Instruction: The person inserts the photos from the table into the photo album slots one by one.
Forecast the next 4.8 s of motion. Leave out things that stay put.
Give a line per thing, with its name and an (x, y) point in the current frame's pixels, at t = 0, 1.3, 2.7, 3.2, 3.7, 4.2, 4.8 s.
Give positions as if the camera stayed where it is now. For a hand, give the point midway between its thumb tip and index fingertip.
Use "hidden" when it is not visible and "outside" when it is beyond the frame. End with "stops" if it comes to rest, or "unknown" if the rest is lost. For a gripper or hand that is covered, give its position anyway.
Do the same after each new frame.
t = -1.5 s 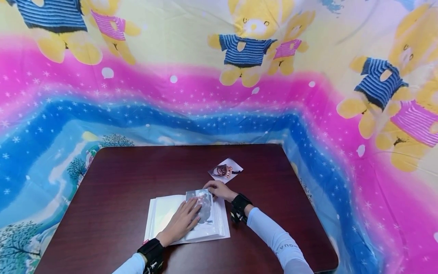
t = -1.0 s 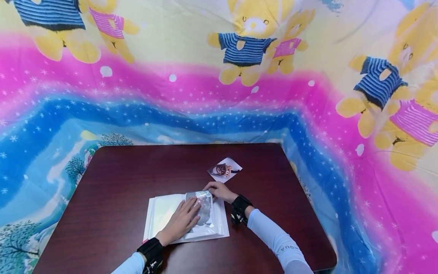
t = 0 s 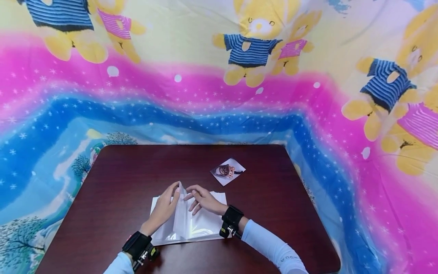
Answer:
photo of tabby cat in hat: (228, 171) (228, 172) (225, 170) (218, 177) (205, 193) (204, 192) (207, 184)
left hand: (179, 186) (180, 201) (208, 217) (200, 200) (195, 198) (193, 195) (192, 189)
right hand: (189, 192) (230, 175) (238, 160) (230, 163) (216, 177) (213, 184) (217, 186)

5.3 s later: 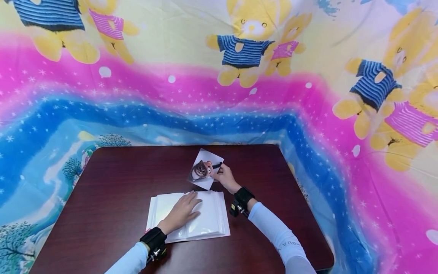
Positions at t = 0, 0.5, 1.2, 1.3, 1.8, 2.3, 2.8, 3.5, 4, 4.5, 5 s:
photo of tabby cat in hat: (205, 169) (202, 169) (203, 178) (202, 178) (200, 181) (199, 192) (200, 200) (200, 210) (201, 205) stops
left hand: (200, 207) (200, 208) (200, 208) (200, 208) (201, 212) (206, 228) (205, 228) (205, 228) (205, 220) (169, 207) (154, 203)
right hand: (212, 171) (208, 172) (211, 178) (210, 178) (207, 165) (206, 173) (205, 181) (207, 190) (207, 193) (211, 197) (211, 198)

